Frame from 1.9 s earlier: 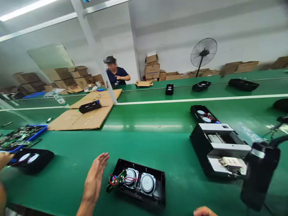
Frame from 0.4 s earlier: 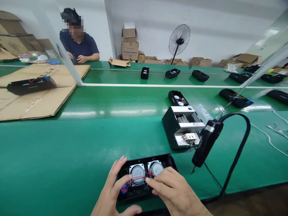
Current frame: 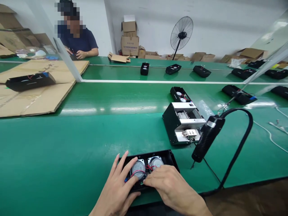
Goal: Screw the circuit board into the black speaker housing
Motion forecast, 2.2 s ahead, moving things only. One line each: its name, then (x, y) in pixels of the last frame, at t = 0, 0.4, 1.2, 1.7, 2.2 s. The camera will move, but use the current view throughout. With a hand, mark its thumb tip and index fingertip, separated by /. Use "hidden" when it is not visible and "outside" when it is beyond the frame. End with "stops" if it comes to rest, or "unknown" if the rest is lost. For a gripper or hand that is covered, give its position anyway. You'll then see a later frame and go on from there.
black speaker housing: (146, 169) (148, 170) (142, 157) stops
left hand: (138, 185)/(138, 180) (142, 187)/(141, 179) (140, 169)/(127, 162) (140, 170)/(129, 162) (136, 173)/(134, 166)
right hand: (149, 181)/(141, 188) (148, 189)/(140, 190) (142, 167)/(140, 160) (140, 165)/(139, 159) (141, 171)/(136, 162)

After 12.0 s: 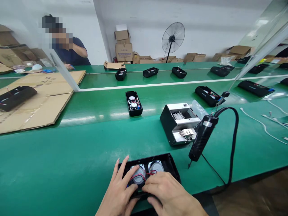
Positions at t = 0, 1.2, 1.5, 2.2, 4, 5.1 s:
black speaker housing: (148, 175) (142, 159) (143, 160) (143, 160) hidden (154, 169)
black electric screwdriver: (202, 138) (202, 138) (202, 138) (202, 138) (266, 129) hidden
left hand: (139, 191)/(137, 188) (136, 174)/(128, 166) (137, 175)/(132, 167) (135, 177)/(131, 167) unknown
right hand: (150, 196)/(142, 196) (139, 173)/(136, 163) (138, 171)/(136, 161) (138, 171)/(136, 160) (216, 125)/(227, 118) unknown

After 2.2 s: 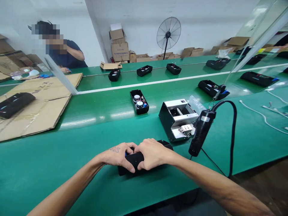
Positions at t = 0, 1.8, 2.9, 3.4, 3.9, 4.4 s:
black speaker housing: (143, 158) hidden (155, 167) stops
black electric screwdriver: (202, 133) (263, 121) hidden hidden (278, 154) (226, 122)
right hand: (139, 170)/(137, 158) (213, 119)/(224, 112) unknown

